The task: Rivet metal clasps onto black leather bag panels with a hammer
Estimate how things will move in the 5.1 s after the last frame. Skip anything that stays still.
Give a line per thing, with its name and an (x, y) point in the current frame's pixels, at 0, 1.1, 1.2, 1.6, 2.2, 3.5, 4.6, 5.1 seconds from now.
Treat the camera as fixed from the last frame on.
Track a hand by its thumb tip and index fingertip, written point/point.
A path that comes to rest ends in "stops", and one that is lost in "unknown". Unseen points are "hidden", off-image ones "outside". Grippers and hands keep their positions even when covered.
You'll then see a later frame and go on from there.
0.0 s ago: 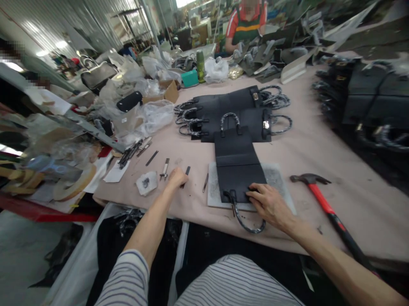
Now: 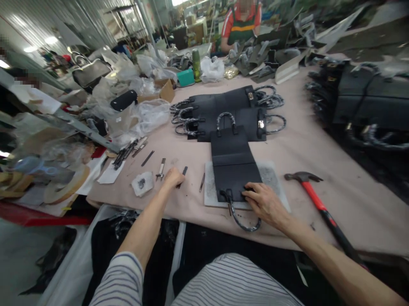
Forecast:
claw hammer with red and black handle: (319, 204) (319, 204) (319, 204) (319, 204) (319, 204) (320, 192) (318, 201) (319, 207)
flat dark metal punch: hidden (229, 181) (231, 183) (231, 184) (239, 186) stops
right hand: (250, 197)/(243, 195) (251, 205)/(241, 198) (251, 204)/(241, 197) (252, 204)/(242, 198) (252, 204)/(242, 197) (312, 202)/(318, 213) (318, 205)/(325, 221) (265, 193)/(257, 185)

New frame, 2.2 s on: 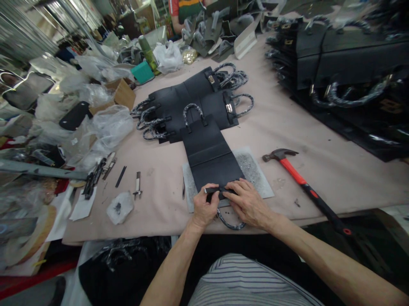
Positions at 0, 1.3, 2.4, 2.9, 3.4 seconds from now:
claw hammer with red and black handle: (302, 183) (288, 181) (293, 181) (295, 185) (295, 185)
right hand: (233, 201)/(222, 196) (281, 197)/(291, 203) (293, 186)/(302, 198) (243, 186)/(234, 179) (243, 187)/(234, 180)

